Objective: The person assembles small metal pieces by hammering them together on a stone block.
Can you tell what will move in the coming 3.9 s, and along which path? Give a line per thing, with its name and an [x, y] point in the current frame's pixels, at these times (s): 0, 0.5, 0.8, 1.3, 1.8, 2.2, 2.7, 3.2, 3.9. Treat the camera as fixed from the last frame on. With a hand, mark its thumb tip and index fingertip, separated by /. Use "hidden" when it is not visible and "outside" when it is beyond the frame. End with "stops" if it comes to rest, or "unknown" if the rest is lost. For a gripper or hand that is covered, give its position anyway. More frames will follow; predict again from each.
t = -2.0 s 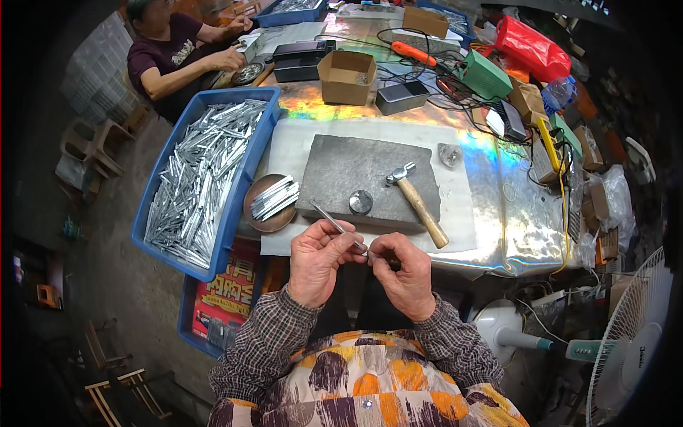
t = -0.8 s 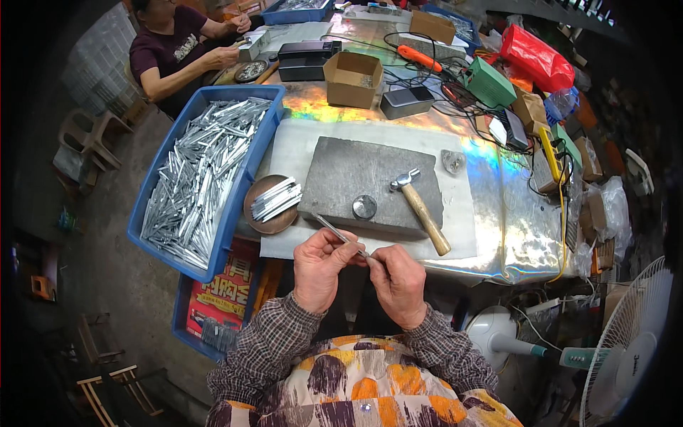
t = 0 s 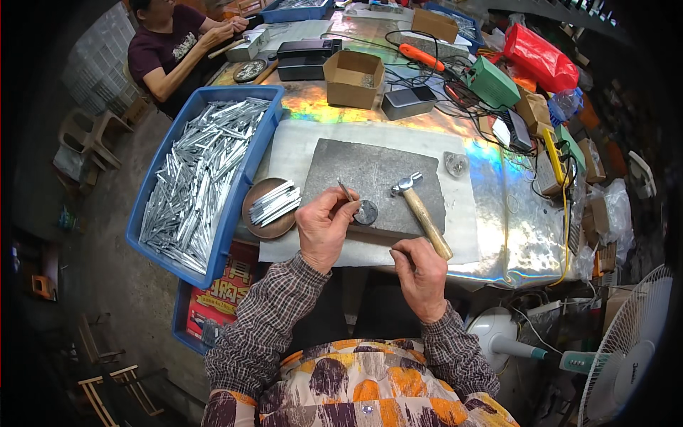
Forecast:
ball-peen hammer with wooden handle: [422, 213] [422, 213] [422, 213] [422, 213] [421, 212] [430, 222] [415, 227] [422, 227] [427, 210]
slim silver metal piece: [349, 195] [364, 205] [360, 203] [367, 217] [368, 222] [369, 219] [369, 220] [370, 220] [312, 211]
left hand: [355, 202]/[355, 197] [361, 206]/[359, 199] [359, 212]/[357, 200] [356, 213]/[362, 202] [358, 210]/[359, 202] [363, 210]/[361, 203] [360, 213]/[359, 205] [362, 211]/[360, 204] [330, 207]/[330, 203]
right hand: [396, 251]/[399, 247] [397, 236]/[399, 226] [360, 214]/[362, 198] [369, 236]/[367, 225] [429, 238]/[433, 212] [434, 248]/[442, 230] [424, 261]/[428, 239] [431, 261]/[436, 239] [437, 235]/[444, 214]

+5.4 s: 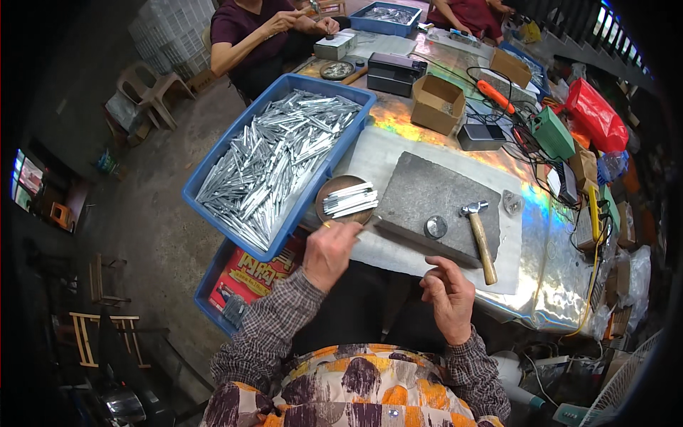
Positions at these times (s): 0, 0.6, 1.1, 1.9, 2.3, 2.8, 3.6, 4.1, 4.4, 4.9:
slim silver metal piece: [365, 226] [343, 201] hidden hidden hidden hidden hidden hidden hidden hidden
slim silver metal piece: hidden hidden hidden hidden [254, 183] [351, 185] [397, 203] [413, 239] [415, 245] [413, 248]
left hand: [356, 240]/[359, 231] [336, 216]/[338, 215] [250, 198]/[251, 199] [243, 196]/[243, 199] [251, 192]/[251, 183] [360, 193]/[361, 184] [402, 215]/[403, 209] [419, 248]/[421, 242] [419, 252]/[423, 246] [420, 253]/[421, 246]
right hand: [429, 276]/[428, 259] [424, 290]/[423, 281] [428, 286]/[425, 282] [483, 280]/[484, 272] [501, 251]/[503, 244] [499, 242]/[498, 242] [499, 259]/[501, 251] [440, 275]/[440, 270] stops

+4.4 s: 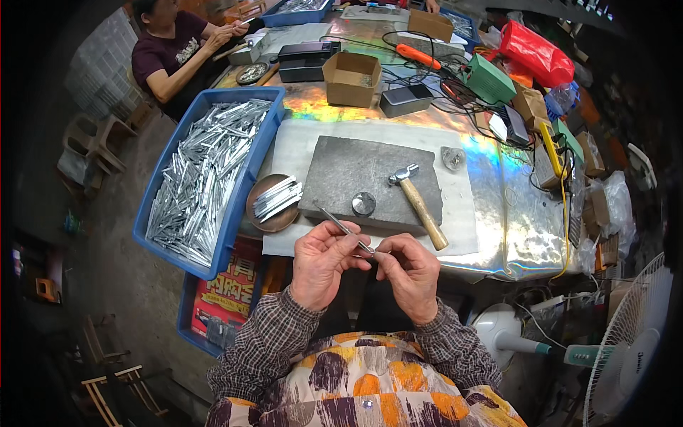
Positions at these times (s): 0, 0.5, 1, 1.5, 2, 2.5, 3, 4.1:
ball-peen hammer with wooden handle: [418, 205] [418, 205] [418, 205] [418, 205] [418, 205] [418, 205] [418, 205] [406, 220]
slim silver metal piece: [345, 228] [345, 232] [346, 229] [344, 188] [347, 188] [362, 197] [365, 206] [370, 214]
left hand: [349, 235]/[354, 227] [351, 236]/[352, 228] [351, 232]/[352, 226] [352, 195]/[353, 191] [354, 196]/[354, 193] [360, 202]/[359, 191] stops
right hand: [380, 254]/[380, 250] [377, 252]/[378, 250] [374, 247]/[380, 244] [402, 244]/[407, 241] [401, 245]/[405, 242] [371, 207]/[375, 192] [362, 222]/[364, 215] [424, 251]/[426, 232]

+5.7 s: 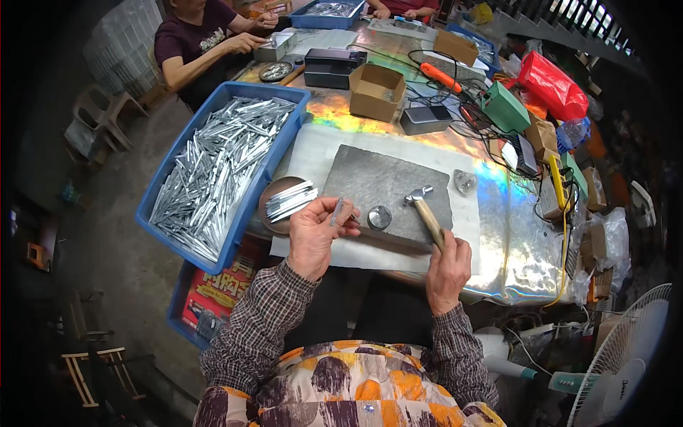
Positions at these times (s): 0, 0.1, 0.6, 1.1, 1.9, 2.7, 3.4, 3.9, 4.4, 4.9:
slim silver metal piece: [337, 211] [335, 217] [372, 258] [361, 269] [291, 200] hidden hidden hidden hidden hidden
slim silver metal piece: hidden hidden hidden hidden hidden hidden hidden [285, 189] [342, 200] [344, 201]
left hand: [347, 203]/[347, 204] [343, 207]/[345, 210] [370, 264]/[372, 248] [349, 273]/[354, 265] [283, 214]/[283, 216] [203, 213]/[204, 216] [198, 207]/[197, 206] [295, 201]/[296, 190] [346, 205]/[346, 198] [348, 212]/[347, 206]
right hand: [438, 250]/[446, 229] [431, 249]/[442, 228] [365, 280]/[366, 265] [370, 262]/[364, 265] [387, 275]/[386, 266] [393, 275]/[391, 270] [469, 237]/[471, 233] [466, 222]/[467, 222] [471, 223]/[472, 224] [465, 236]/[466, 232]

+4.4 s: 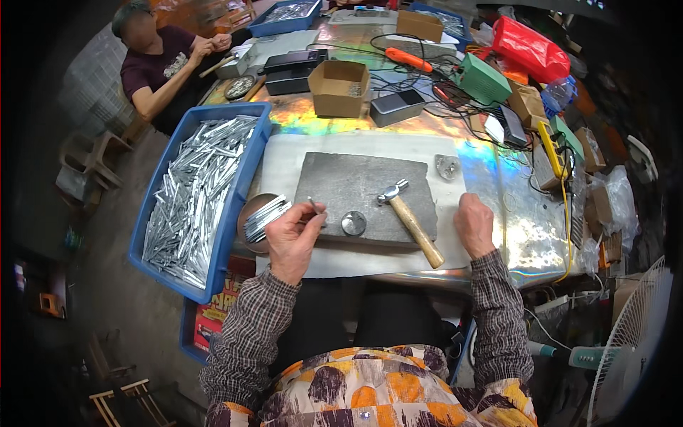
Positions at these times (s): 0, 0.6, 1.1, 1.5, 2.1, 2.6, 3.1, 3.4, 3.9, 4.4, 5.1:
slim silver metal piece: [316, 209] [320, 210] [326, 227] [337, 244] [337, 250] [333, 249] [332, 247] [322, 225] [336, 203] [338, 206] [348, 215]
left hand: [321, 215]/[320, 207] [326, 221]/[324, 214] [338, 239]/[339, 232] [344, 253]/[348, 244] [343, 257]/[345, 245] [341, 257]/[343, 246] [336, 251]/[338, 243] [332, 232]/[336, 224] [342, 213]/[344, 205] [343, 214]/[346, 206] [351, 223]/[352, 212]
right hand: [463, 208]/[463, 208] [455, 225]/[455, 220] [399, 259]/[397, 254] [369, 267]/[368, 263] [371, 269]/[372, 267] [367, 266]/[368, 265] [362, 265]/[367, 263] [369, 259]/[375, 256] [379, 259]/[384, 257] [378, 259]/[384, 258] [350, 225]/[353, 215]

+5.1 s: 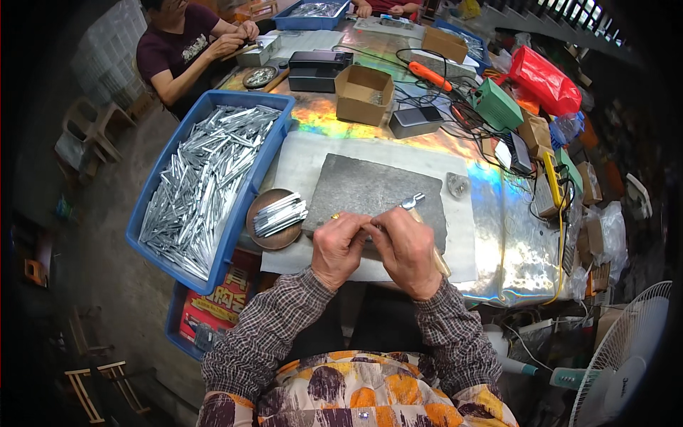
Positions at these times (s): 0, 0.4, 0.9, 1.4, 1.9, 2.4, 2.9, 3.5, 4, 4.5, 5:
ball-peen hammer with wooden handle: [419, 219] [419, 219] [425, 231] [417, 250] [468, 264] [424, 250] [431, 228] [423, 235] stops
slim silver metal piece: [366, 221] [371, 232] [375, 238] [376, 237] [376, 238] [372, 231] [327, 225] [348, 272] [351, 278] [343, 274] [279, 218]
left hand: [366, 229]/[369, 218] [363, 227]/[369, 218] [365, 226]/[368, 219] [366, 225]/[366, 221] [365, 224]/[366, 219] [364, 223]/[364, 215] [335, 219]/[338, 219] [353, 269]/[352, 257] [347, 286]/[350, 266] [323, 281]/[325, 273] [277, 233]/[276, 230]
right hand: [368, 231]/[374, 221] [368, 252]/[371, 242] [433, 262]/[442, 239] [428, 277]/[434, 265] [454, 290]/[467, 272] [430, 278]/[437, 267] [439, 252]/[449, 235] [371, 286]/[376, 259] [353, 296]/[347, 284] [358, 276]/[355, 266] [375, 281]/[371, 280]

